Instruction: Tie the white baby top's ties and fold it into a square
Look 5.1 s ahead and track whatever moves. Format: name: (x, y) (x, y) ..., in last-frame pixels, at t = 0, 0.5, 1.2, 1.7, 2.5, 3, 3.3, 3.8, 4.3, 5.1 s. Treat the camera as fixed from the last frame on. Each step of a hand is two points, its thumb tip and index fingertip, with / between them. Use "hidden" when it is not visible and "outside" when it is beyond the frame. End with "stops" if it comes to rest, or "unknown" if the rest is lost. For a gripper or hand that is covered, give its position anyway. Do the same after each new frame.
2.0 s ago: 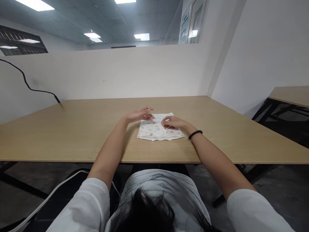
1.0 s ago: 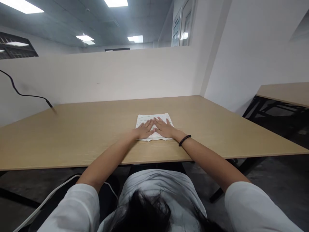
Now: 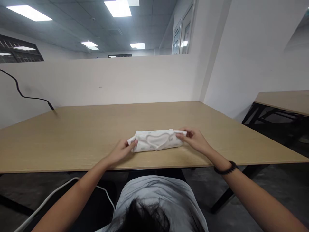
left hand: (137, 146)/(138, 151) (142, 131)/(138, 123) (157, 133)/(157, 124) (155, 130)/(154, 125) (140, 132)/(138, 132) (141, 133)/(140, 132) (138, 134)/(139, 132) (140, 134)/(139, 133) (142, 131)/(139, 133) (143, 130)/(141, 131)
right hand: (177, 140)/(176, 140) (167, 128)/(167, 122) (149, 127)/(152, 121) (155, 127)/(161, 124) (170, 127)/(175, 130) (169, 128)/(172, 130) (169, 128)/(171, 128) (170, 126)/(172, 127) (172, 126)/(174, 127) (173, 125)/(174, 125)

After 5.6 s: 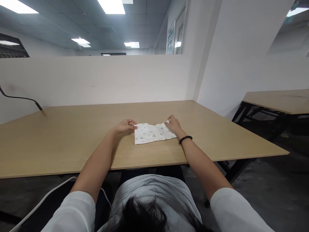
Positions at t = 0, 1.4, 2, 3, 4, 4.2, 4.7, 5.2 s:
left hand: (139, 130)/(137, 126) (137, 128)/(134, 121) (145, 129)/(144, 126) (137, 127)/(136, 126) (150, 132)/(144, 125) (143, 129)/(136, 124) (137, 128)/(132, 125) unknown

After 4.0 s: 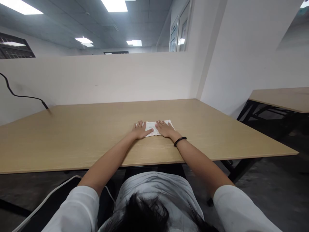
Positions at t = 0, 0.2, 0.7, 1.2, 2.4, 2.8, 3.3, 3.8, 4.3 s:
left hand: (152, 130)/(147, 124) (145, 127)/(138, 123) (139, 127)/(134, 124) unknown
right hand: (155, 125)/(156, 122) (159, 124)/(161, 121) (167, 123)/(172, 120) (171, 122)/(170, 123) (166, 120)/(167, 120) (155, 123)/(155, 116) (161, 125)/(164, 122) (167, 124)/(165, 121) (166, 122)/(164, 122)

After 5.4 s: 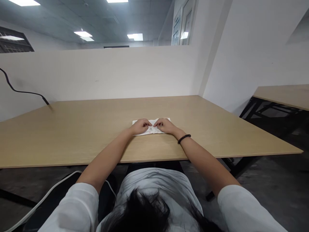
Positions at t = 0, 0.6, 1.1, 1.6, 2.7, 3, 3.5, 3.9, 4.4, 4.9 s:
white patterned baby top: (152, 128) (153, 127) (154, 132) (154, 153) (155, 188) (155, 185) (163, 183) (165, 187) (166, 190) (162, 188)
left hand: (146, 127)/(152, 128) (141, 123)/(141, 121) (143, 128)/(142, 125) (149, 139)/(144, 145) (155, 195)/(156, 191) (150, 188)/(147, 193) (139, 170)/(143, 169) (150, 173)/(156, 165) (163, 181)/(164, 184) (161, 176)/(159, 184)
right hand: (159, 127)/(153, 128) (167, 121)/(166, 120) (164, 124)/(166, 125) (160, 136)/(163, 141) (158, 194)/(154, 191) (159, 189)/(160, 193) (186, 172)/(186, 173) (178, 170)/(177, 172) (169, 183)/(171, 183) (168, 189)/(166, 196)

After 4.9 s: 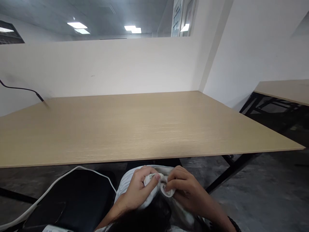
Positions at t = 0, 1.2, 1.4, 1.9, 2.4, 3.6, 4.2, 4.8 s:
white patterned baby top: (162, 188) (163, 193) (162, 194) (162, 195) (163, 195) (164, 193) (166, 194) (163, 194)
left hand: (160, 175)/(159, 183) (163, 190)/(162, 186) (163, 184)/(160, 190) (164, 185)/(160, 190) (165, 190)/(162, 189) (163, 184)/(159, 186) (127, 202)/(145, 186) (149, 180)/(148, 181)
right hand: (169, 189)/(166, 195) (169, 182)/(169, 184) (167, 187)/(166, 189) (167, 194)/(167, 198) (170, 183)/(168, 184) (171, 185)/(171, 188) (219, 188)/(204, 188) (171, 184)/(167, 177)

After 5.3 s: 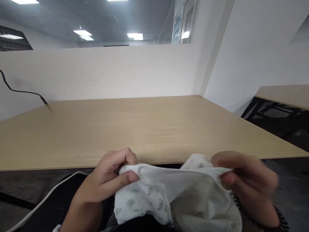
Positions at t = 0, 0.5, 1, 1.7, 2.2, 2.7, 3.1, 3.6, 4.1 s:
white patterned baby top: (176, 192) (166, 143) (157, 133) (157, 136) (157, 136) (157, 135) (156, 135) (157, 135) (154, 136)
left hand: (136, 174)/(128, 176) (138, 113)/(126, 116) (144, 123)/(141, 119) (151, 131)/(146, 132) (152, 122)/(150, 124) (151, 127)/(153, 123) (151, 128)/(156, 126) (150, 126)/(153, 124) (147, 125)/(151, 125)
right hand: (208, 176)/(207, 171) (181, 101)/(188, 107) (164, 118)/(164, 120) (170, 126)/(173, 127) (157, 121)/(159, 119) (162, 144)/(166, 136) (165, 140)/(164, 138) (159, 129)/(161, 131) (151, 128)/(154, 128)

